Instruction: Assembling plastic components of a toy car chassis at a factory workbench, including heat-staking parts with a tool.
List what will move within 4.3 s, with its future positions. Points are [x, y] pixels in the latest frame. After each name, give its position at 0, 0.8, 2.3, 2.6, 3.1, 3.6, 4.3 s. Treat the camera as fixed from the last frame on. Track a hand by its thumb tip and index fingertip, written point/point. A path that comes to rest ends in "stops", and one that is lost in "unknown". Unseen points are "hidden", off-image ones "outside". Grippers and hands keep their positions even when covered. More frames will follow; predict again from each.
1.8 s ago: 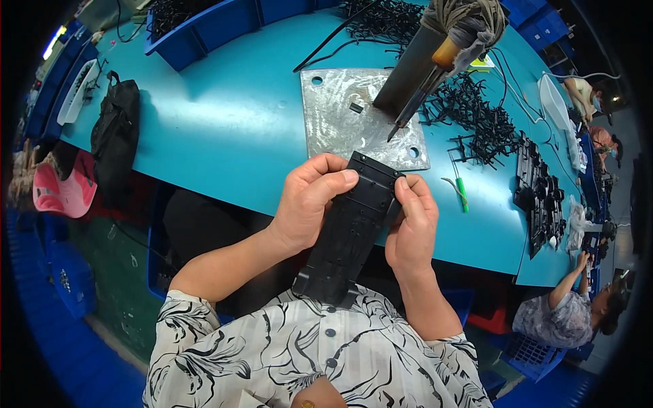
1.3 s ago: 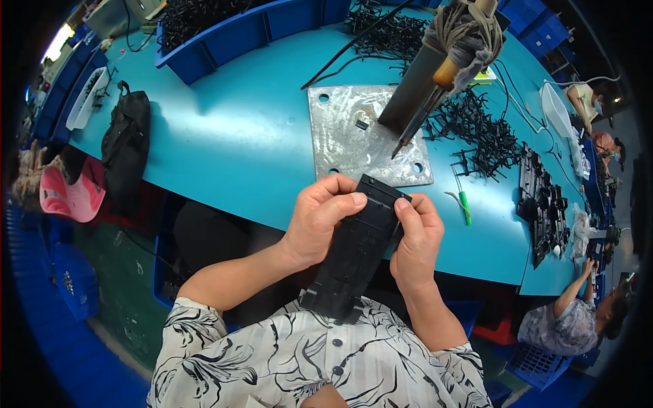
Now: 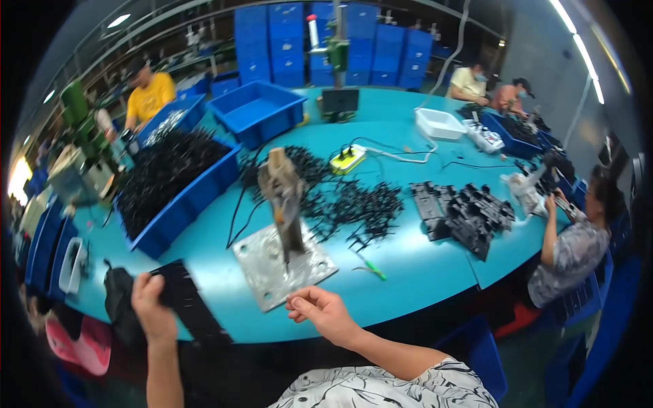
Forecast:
black toy car chassis: [190, 304] [161, 292] stops
black toy car chassis: hidden [467, 233] [349, 294] [345, 295] [353, 299] [350, 297] [355, 297]
small black plastic pronged part: hidden hidden hidden [361, 240] [379, 247] [396, 255] [404, 259]
left hand: [157, 279]/[157, 275] [145, 260]/[148, 267] [340, 315]/[344, 303] [335, 318]/[338, 306] [343, 319]/[349, 308] [337, 318]/[343, 308] [345, 316]/[351, 306]
right hand: [296, 302]/[289, 301] [450, 238]/[461, 225] [404, 227]/[408, 226] [378, 241]/[373, 233] [382, 239]/[382, 237] [407, 248]/[403, 253] [414, 256]/[407, 251]

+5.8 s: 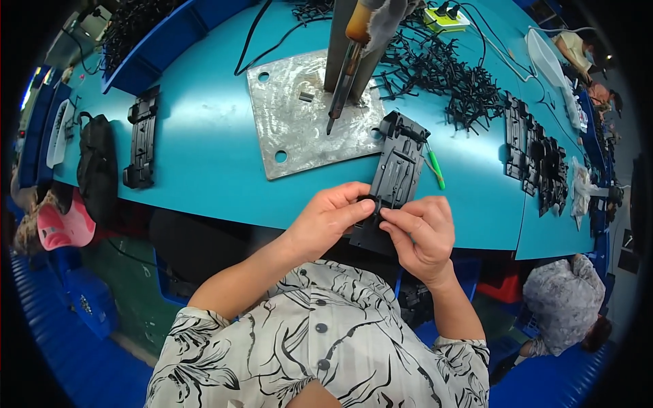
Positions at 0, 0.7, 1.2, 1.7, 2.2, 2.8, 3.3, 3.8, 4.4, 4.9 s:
black toy car chassis: [392, 182] [403, 178] [402, 181] [413, 188] [418, 178] [417, 181] [425, 179] [425, 179] [425, 175] [434, 185]
left hand: [374, 203]/[387, 199] [382, 208]/[384, 211] [382, 201]/[383, 206] [393, 209]/[391, 213] [390, 198]/[393, 200] [385, 208]/[390, 208] [388, 215]/[393, 211] [391, 215]/[396, 210] [394, 218]/[400, 207] [403, 218]/[405, 204]
right hand: [387, 224]/[390, 214] [385, 232]/[386, 224] [381, 230]/[384, 223] [403, 235]/[409, 229] [422, 218]/[421, 208] [410, 223]/[412, 217] [415, 228]/[415, 216] [418, 217]/[416, 202] [413, 210]/[414, 193] [409, 212]/[433, 206]

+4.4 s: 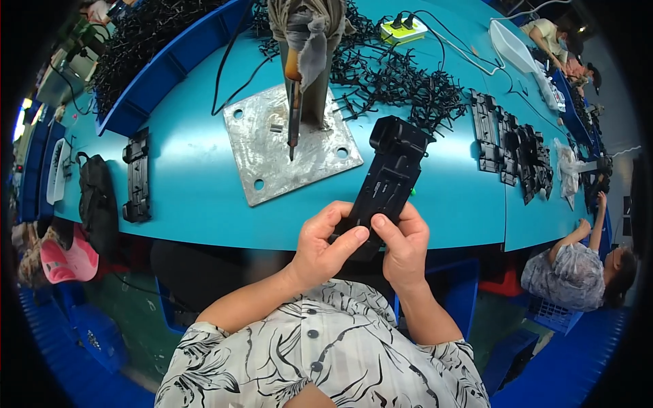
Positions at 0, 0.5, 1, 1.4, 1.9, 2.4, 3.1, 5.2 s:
black toy car chassis: [386, 186] [399, 194] [397, 203] [392, 214] [360, 210] [348, 205] [336, 184] [321, 173]
small black plastic pronged part: hidden hidden hidden hidden [341, 231] [333, 216] [320, 199] [304, 182]
left hand: [361, 230]/[366, 219] [371, 229]/[372, 216] [366, 230]/[371, 210] [372, 254]/[372, 230] [317, 231]/[323, 218] [295, 206]/[312, 205] [275, 188]/[299, 189] [259, 153]/[287, 157]
right hand: [379, 220]/[379, 204] [383, 222]/[405, 213] [383, 224]/[377, 217] [389, 225]/[376, 217] [370, 223]/[359, 202] [357, 220]/[345, 191] [345, 199]/[330, 189] [329, 180]/[309, 177]

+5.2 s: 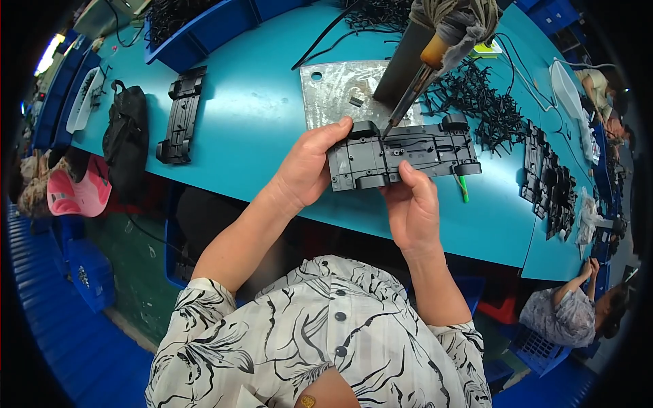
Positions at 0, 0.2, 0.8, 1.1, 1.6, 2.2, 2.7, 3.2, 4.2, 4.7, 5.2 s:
left hand: [345, 118]/[370, 130] [344, 118]/[369, 128] [346, 114]/[370, 128] [346, 122]/[370, 136] [344, 132]/[366, 144] [347, 121]/[367, 133] [347, 117]/[369, 131] stops

